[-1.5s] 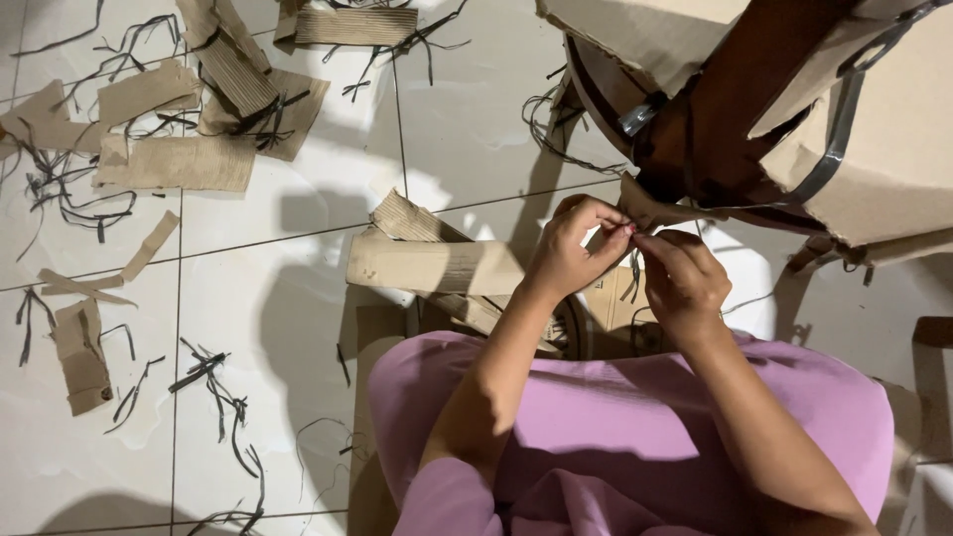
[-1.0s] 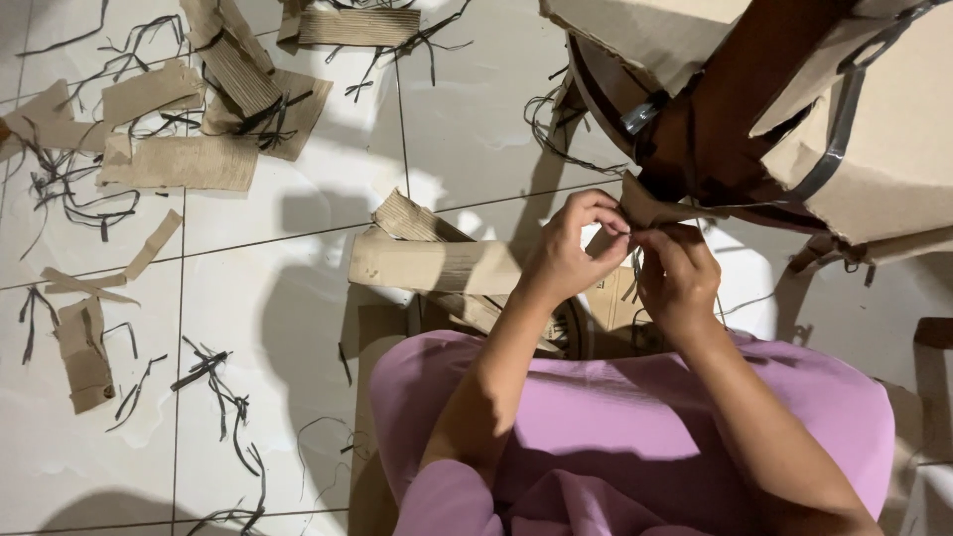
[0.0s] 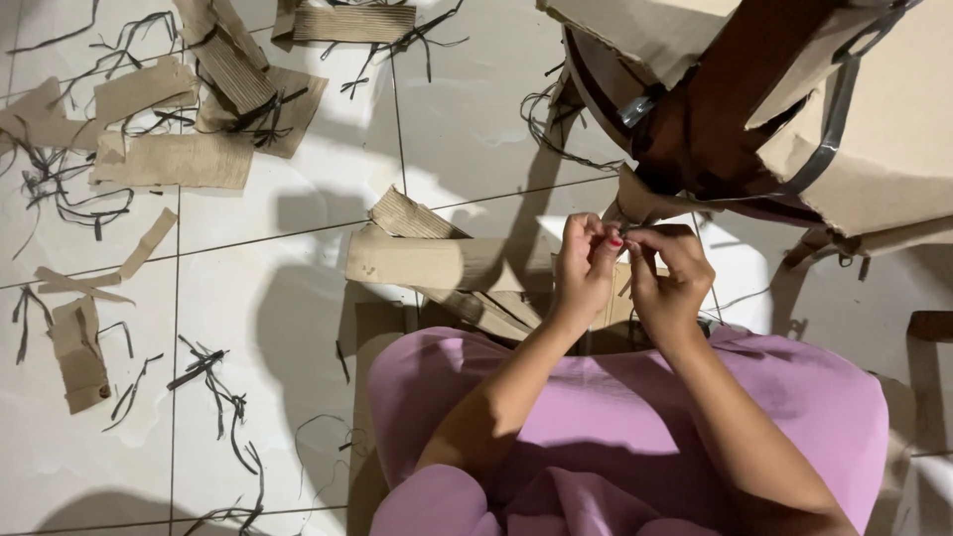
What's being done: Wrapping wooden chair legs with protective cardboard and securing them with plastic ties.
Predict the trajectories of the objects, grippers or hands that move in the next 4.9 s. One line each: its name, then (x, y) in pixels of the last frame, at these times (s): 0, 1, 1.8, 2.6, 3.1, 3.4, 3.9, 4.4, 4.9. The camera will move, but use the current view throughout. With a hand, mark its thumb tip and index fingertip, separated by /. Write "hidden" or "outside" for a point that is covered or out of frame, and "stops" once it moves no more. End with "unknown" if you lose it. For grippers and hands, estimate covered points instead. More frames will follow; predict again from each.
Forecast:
black plastic tie: (625, 238) (635, 218) stops
left hand: (617, 237)/(604, 231) (586, 358)/(571, 334) (577, 335)/(570, 322) (596, 366)/(595, 357) (600, 370)/(604, 364) (606, 361)/(604, 357) (603, 351)/(600, 342) (607, 337)/(600, 309) (572, 388)/(564, 383)
right hand: (635, 238)/(632, 236) (573, 339)/(570, 320) (563, 337)/(562, 326) (622, 355)/(623, 336) (639, 351)/(631, 343) (669, 309)/(675, 306) (663, 311)/(660, 308) (625, 290)/(628, 309) (502, 316)/(499, 286)

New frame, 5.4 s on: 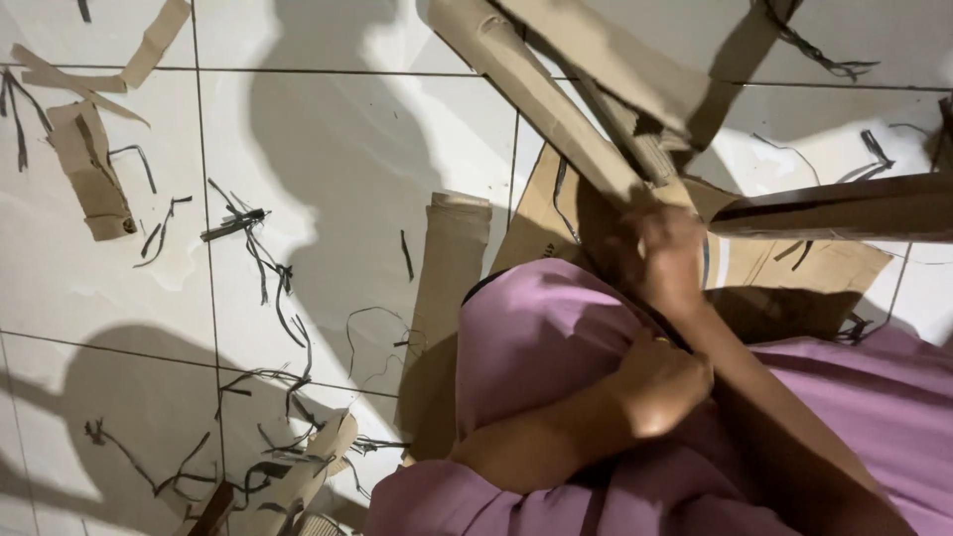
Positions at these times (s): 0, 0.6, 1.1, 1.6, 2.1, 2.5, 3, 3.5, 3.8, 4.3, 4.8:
black plastic tie: hidden hidden (807, 312) (869, 277) outside (884, 201) (843, 185) (789, 257) (778, 263) (815, 271) (808, 257)
bunch of long corrugated cardboard strips: (573, 86) (546, 103) (552, 109) stops
left hand: (692, 375)/(688, 385) (701, 374)/(672, 364) (831, 327)/(831, 323) (783, 251)/(793, 252) (743, 220)/(750, 211) (798, 204)/(791, 168) (731, 166)/(725, 155) (739, 272)/(745, 267) (735, 267)/(743, 274) (779, 278)/(835, 283) (765, 255)/(788, 250)
right hand: (625, 239)/(630, 210) (617, 252)/(617, 241) (802, 329)/(793, 325) (932, 300)/(931, 295) outside (942, 229)/outside (904, 230)/(917, 224) (834, 264)/(839, 250) (796, 281)/(795, 277) (800, 289)/(797, 289) (826, 284)/(835, 278)

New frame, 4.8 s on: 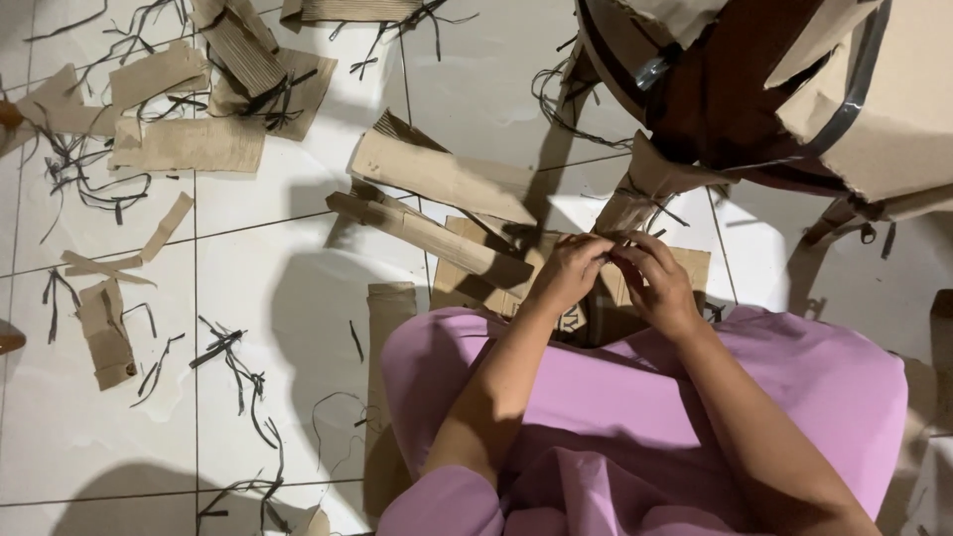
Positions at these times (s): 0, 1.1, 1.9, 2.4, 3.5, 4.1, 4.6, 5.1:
black plastic tie: (614, 246) (607, 249) (594, 246) (604, 235) (615, 243) (609, 240) stops
left hand: (603, 259)/(613, 250) (604, 252)/(600, 252) (577, 228)/(582, 237) (569, 210)/(568, 214) (611, 239)/(610, 231) (603, 242)/(609, 240) (608, 239)/(605, 233) (602, 248)/(595, 227)
right hand: (620, 256)/(614, 247) (613, 261)/(607, 257) (594, 276)/(594, 279) (618, 261)/(621, 265) (621, 263)/(624, 271) (608, 253)/(612, 246) (618, 244)/(609, 245) (625, 244)/(613, 241)

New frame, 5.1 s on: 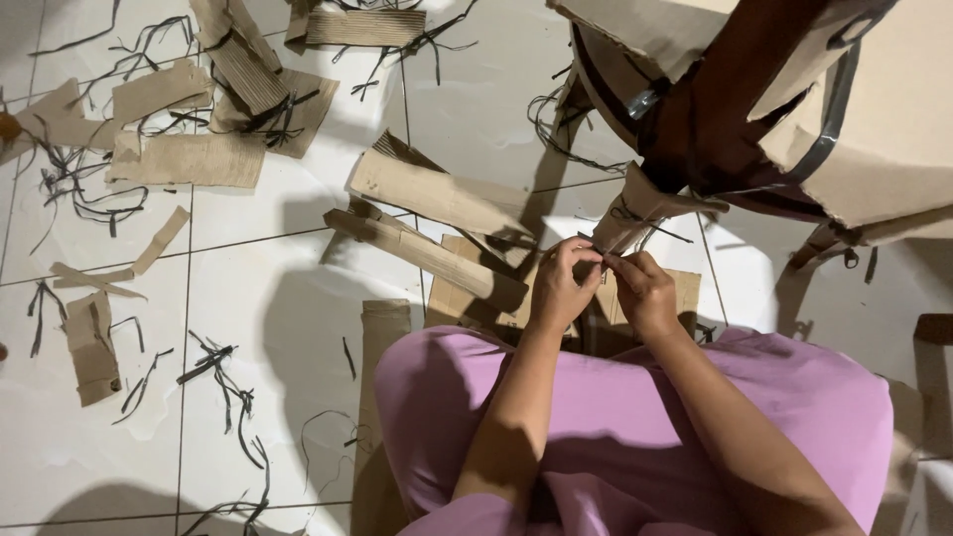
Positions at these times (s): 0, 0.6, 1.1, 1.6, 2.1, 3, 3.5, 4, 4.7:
short torn cardboard piece: hidden hidden hidden hidden hidden hidden hidden (549, 279) (591, 334)
left hand: (595, 267)/(588, 247) (597, 260)/(569, 241) (596, 260)/(588, 252) (576, 248)/(565, 252) (561, 314)/(548, 300) (553, 306)/(534, 290) (521, 291)/(510, 258) (547, 288)/(522, 265) (569, 356)/(578, 294)
right hand: (617, 264)/(605, 261) (607, 266)/(606, 263) (599, 268)/(600, 264) (623, 259)/(629, 263) (568, 346)/(553, 337) (516, 284)/(513, 263) (507, 281)/(504, 264) (568, 298)/(576, 279) (626, 327)/(617, 319)

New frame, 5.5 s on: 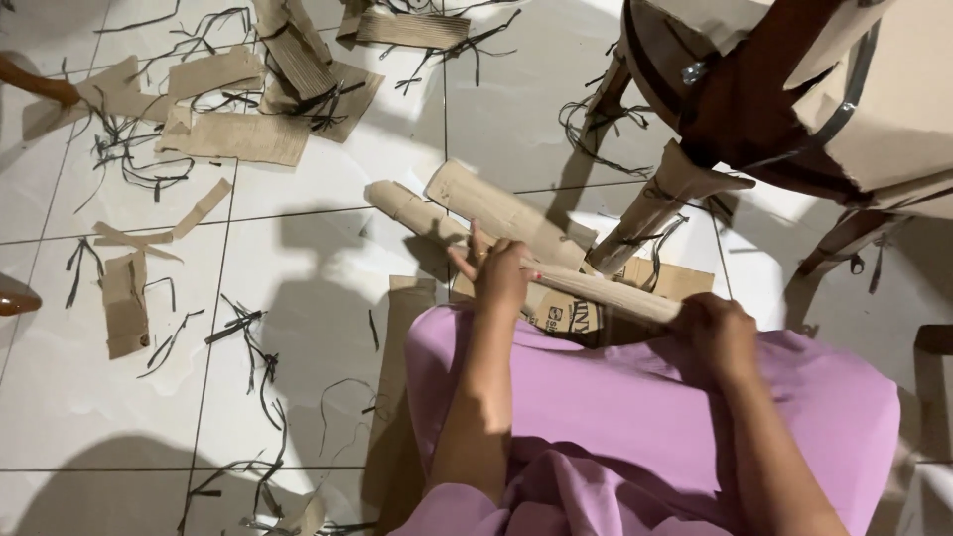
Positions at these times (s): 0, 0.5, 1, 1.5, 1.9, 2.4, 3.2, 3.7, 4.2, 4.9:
short torn cardboard piece: (603, 292) (606, 275) (598, 261) (597, 251) (598, 260) (599, 257) (591, 258) (581, 250) (578, 243) (555, 245)
left hand: (536, 274)/(526, 259) (605, 261)/(586, 213) (592, 262)/(567, 196) (598, 258)/(566, 200) (598, 254)/(585, 225) (591, 262)/(585, 230) (573, 269)/(558, 212) (536, 250)/(549, 222) (547, 256)/(549, 218) (529, 242)/(529, 233)
right hand: (689, 311)/(686, 301) (614, 310)/(625, 288) (612, 305)/(619, 284) (609, 298)/(614, 280) (605, 294)/(616, 274) (600, 269)/(618, 252) (597, 254)/(619, 249) (585, 250)/(608, 234) (574, 239)/(607, 217) (559, 239)/(578, 231)

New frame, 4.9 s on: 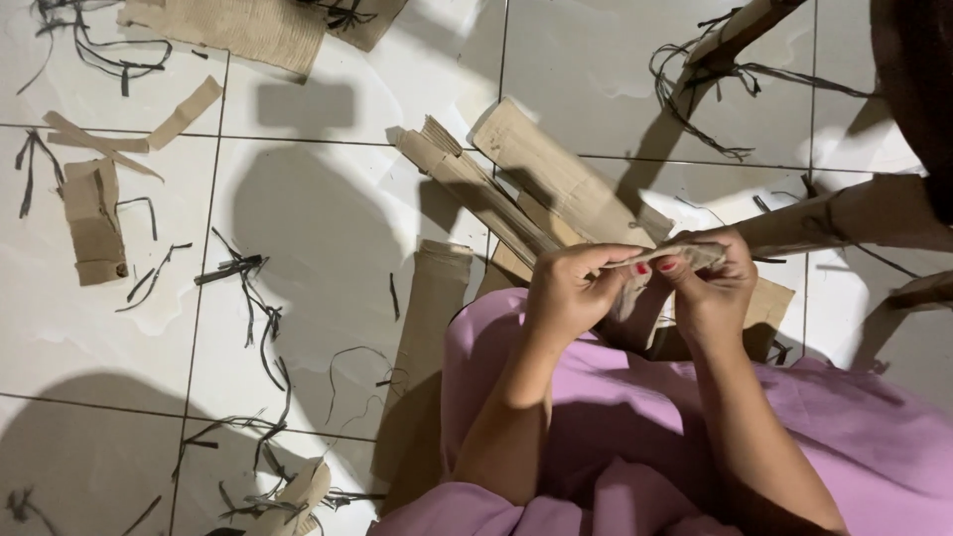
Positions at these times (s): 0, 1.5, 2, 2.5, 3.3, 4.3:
short torn cardboard piece: (663, 268) (608, 355) (689, 380) (857, 439) outside hidden
bunch of long corrugated cardboard strips: (529, 186) (532, 167) (594, 227) (839, 249) outside outside
left hand: (636, 265)/(641, 255) (583, 358)/(590, 334) (649, 392)/(660, 351) (805, 402)/(805, 398) outside outside
right hand: (662, 256)/(686, 247) (598, 253)/(592, 226) (702, 344)/(736, 328) (751, 399)/(752, 386) (774, 447)/(794, 413) outside

